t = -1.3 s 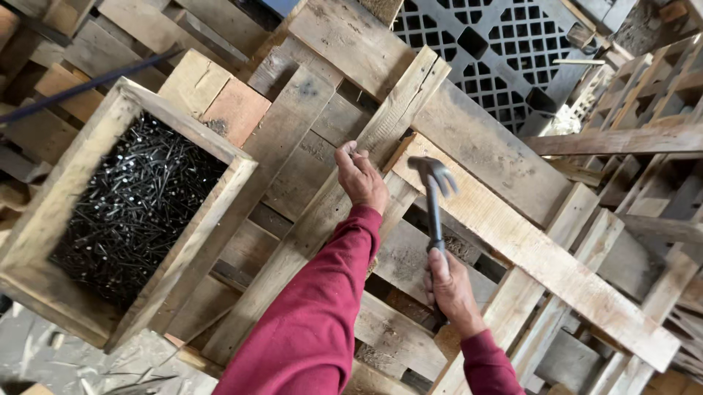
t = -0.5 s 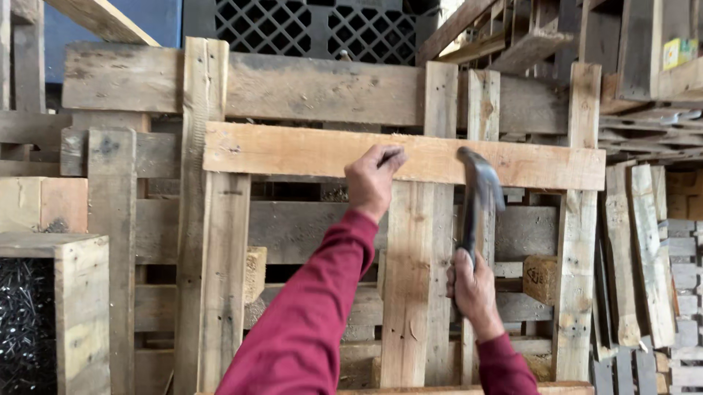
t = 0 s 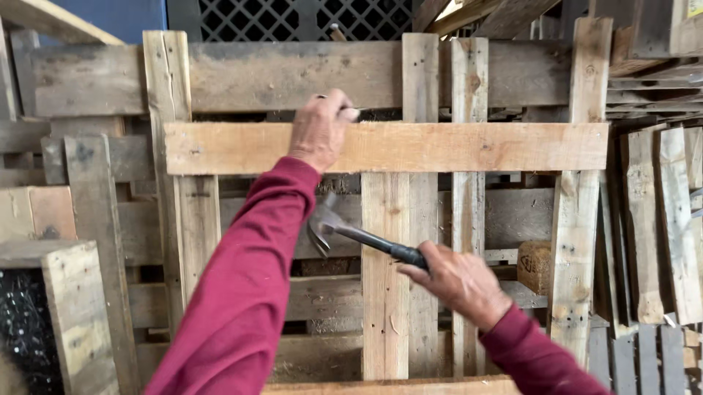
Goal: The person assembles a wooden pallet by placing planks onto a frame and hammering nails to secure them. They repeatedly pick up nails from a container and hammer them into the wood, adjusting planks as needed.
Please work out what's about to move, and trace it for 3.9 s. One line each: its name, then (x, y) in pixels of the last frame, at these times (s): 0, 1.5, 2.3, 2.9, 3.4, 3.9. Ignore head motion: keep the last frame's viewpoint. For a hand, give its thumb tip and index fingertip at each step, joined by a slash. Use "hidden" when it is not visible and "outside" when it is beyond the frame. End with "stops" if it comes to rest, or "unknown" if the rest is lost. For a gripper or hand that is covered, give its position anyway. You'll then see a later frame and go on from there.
claw hammer with black handle: (368, 238) (447, 181) (458, 171) (469, 161) (518, 266) (548, 285)
single steel nail: (356, 114) (384, 128) hidden hidden hidden hidden
left hand: (353, 110)/(346, 116) (385, 133)/(384, 126) (315, 106)/(286, 67) (303, 101)/(279, 64) (210, 226)/(162, 217) (326, 231)/(297, 238)
right hand: (420, 270)/(438, 266) (436, 232)/(432, 232) (567, 202)/(531, 197) (433, 204)/(436, 210) (544, 317)/(557, 309) (570, 326)/(592, 317)

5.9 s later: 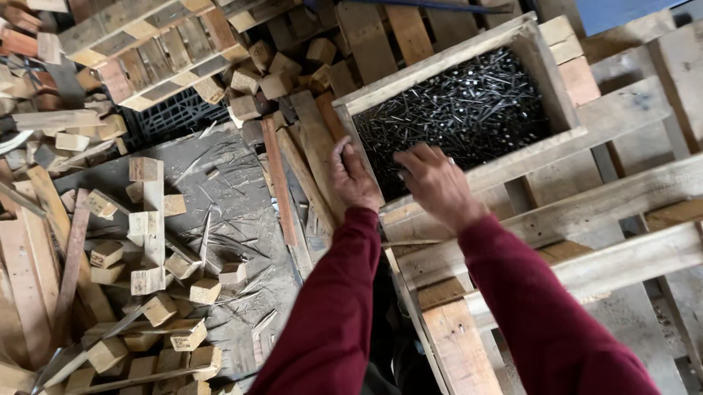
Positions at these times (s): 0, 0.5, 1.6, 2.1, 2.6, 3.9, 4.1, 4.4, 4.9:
handful of nails: (409, 170) (381, 145) (384, 134) (399, 145) (415, 143) outside outside outside outside
left hand: (343, 125)/(343, 114) (357, 130)/(355, 122) (360, 91)/(382, 110) (392, 100)/(403, 93) (385, 96)/(402, 109) outside outside outside outside
right hand: (390, 169)/(384, 147) (375, 149)/(374, 137) (405, 139)/(406, 127) (428, 129)/(426, 127) (434, 143)/(436, 131) outside outside outside outside

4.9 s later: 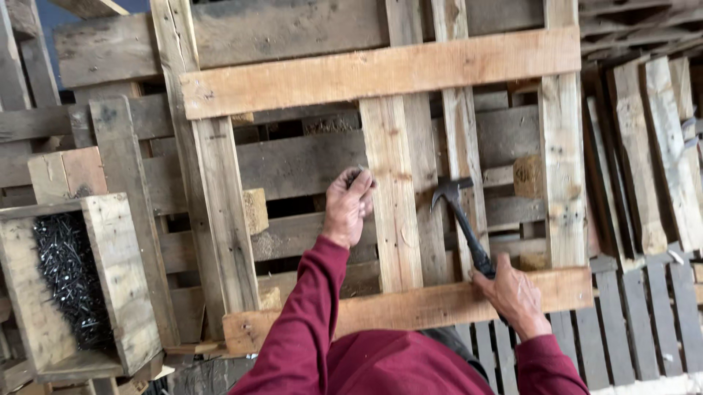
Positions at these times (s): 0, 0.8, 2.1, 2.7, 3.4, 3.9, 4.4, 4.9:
claw hammer with black handle: (467, 230) (451, 121) (444, 76) (469, 109) (593, 112) (587, 122) (653, 106) outside
handful of nails: (358, 184) (375, 92) (314, 45) (317, 41) (486, 113) (539, 56) (540, 70) (508, 33)
left hand: (367, 173)/(368, 179) (400, 89)/(395, 87) (318, 35)/(312, 25) (326, 27)/(326, 32) (498, 108)/(497, 115) (561, 53)/(557, 54) (557, 68)/(560, 56) (520, 23)/(518, 29)
right hand: (477, 274)/(495, 263) (447, 177)/(443, 187) (470, 117)/(459, 135) (461, 170)/(459, 175) (573, 144)/(557, 160) (565, 172)/(550, 183) (629, 167)/(607, 173) (666, 140)/(637, 150)

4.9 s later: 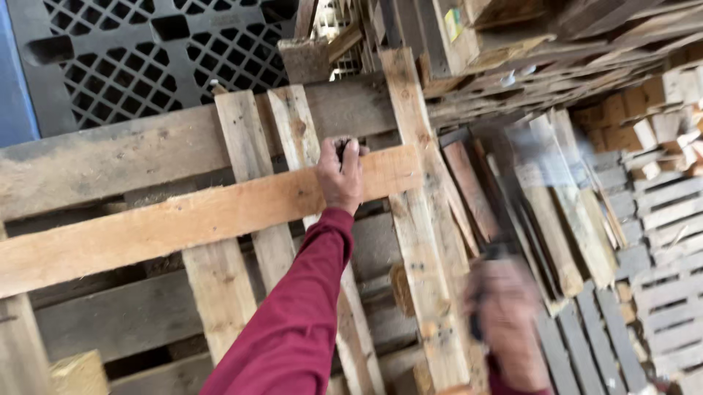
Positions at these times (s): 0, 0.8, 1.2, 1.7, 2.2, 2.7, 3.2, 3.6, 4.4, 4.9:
claw hammer with black handle: (511, 214) (440, 234) (431, 237) (430, 232) (441, 225) (582, 232) (654, 283) (549, 210) (458, 291) outside
handful of nails: (345, 149) (365, 174) (372, 184) (362, 158) (373, 173) (366, 169) (325, 155) (325, 154) (303, 233) outside
left hand: (355, 140)/(354, 144) (361, 145)/(365, 150) (367, 155)/(372, 161) (380, 156)/(372, 152) (397, 171)/(395, 164) (387, 162)/(386, 150) (342, 139)/(341, 147) (338, 138)/(340, 150) (281, 198)/(311, 208) (239, 382)/(253, 369)
right hand: (494, 271)/(473, 279) (443, 271)/(437, 283) (436, 273)/(430, 276) (430, 274)/(424, 285) (439, 275)/(430, 281) (547, 281)/(512, 274) (579, 305)/(560, 270) (527, 250)/(501, 248) (451, 326)/(443, 338) outside

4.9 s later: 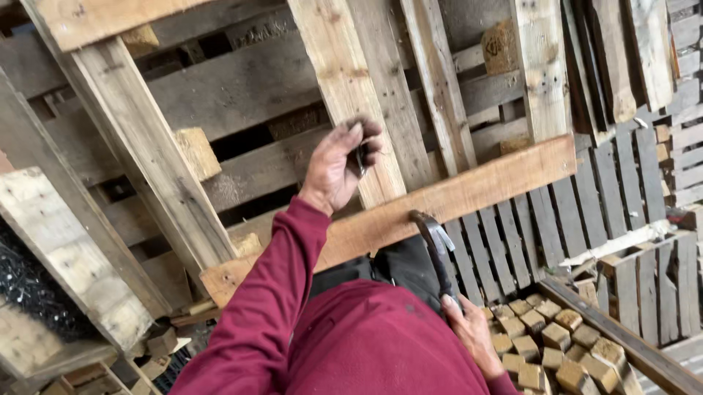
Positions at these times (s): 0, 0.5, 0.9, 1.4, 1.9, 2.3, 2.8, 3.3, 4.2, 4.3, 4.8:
claw hammer with black handle: (437, 263) (445, 240) (437, 237) (438, 241) (432, 244) (428, 247) (426, 248) (419, 258) (450, 212) (442, 202) (323, 237)
handful of nails: (358, 157) (358, 236) (358, 221) (353, 219) (355, 202) (361, 209) (314, 186) (312, 189) (315, 218) (335, 255) (223, 290)
left hand: (353, 127)/(362, 119) (353, 212)/(356, 213) (365, 202)/(365, 206) (372, 205)/(371, 208) (374, 192)/(371, 185) (381, 203)/(380, 194) (314, 164)/(317, 173) (306, 167)/(310, 175) (285, 203)/(311, 214) (300, 234)/(320, 244) (211, 283)/(212, 275)
right hand: (446, 296)/(448, 311) (454, 273)/(453, 282) (445, 262)/(447, 268) (444, 270)/(440, 280) (439, 277)/(438, 287) (435, 284)/(432, 289) (451, 285)/(456, 287) (446, 281)/(445, 285) (461, 240)/(457, 246) (448, 237)/(448, 246) (347, 258)/(361, 252)

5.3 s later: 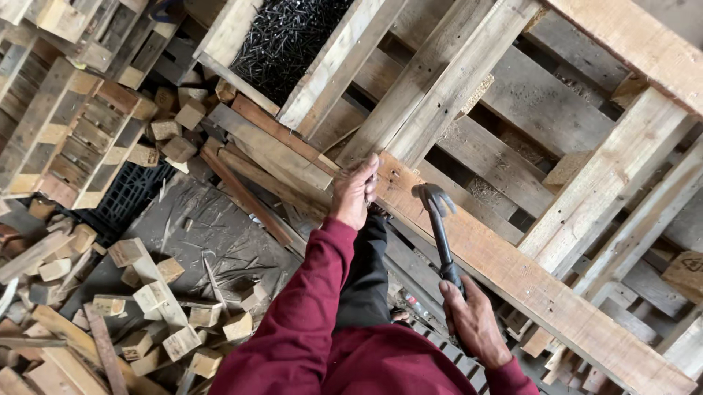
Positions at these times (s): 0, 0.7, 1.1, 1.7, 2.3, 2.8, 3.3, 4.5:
claw hammer with black handle: (442, 241) (458, 212) (624, 229) (557, 217) (434, 209) (458, 245) (455, 250) (642, 322)
handful of nails: (368, 184) (377, 165) (343, 142) (343, 143) (337, 143) (349, 187) (374, 184) (347, 151)
left hand: (374, 159)/(376, 164) (396, 154)/(393, 149) (347, 124)/(340, 116) (336, 117)/(341, 116) (330, 123)/(327, 121) (337, 160)/(341, 167) (389, 171)/(387, 173) (357, 135)/(362, 136)
right hand: (445, 286)/(447, 284) (443, 254)/(440, 253) (481, 241)/(470, 228) (470, 223)/(469, 233) (447, 238)/(453, 253) (460, 285)/(460, 293) (455, 288)/(455, 300) (518, 310)/(496, 289)

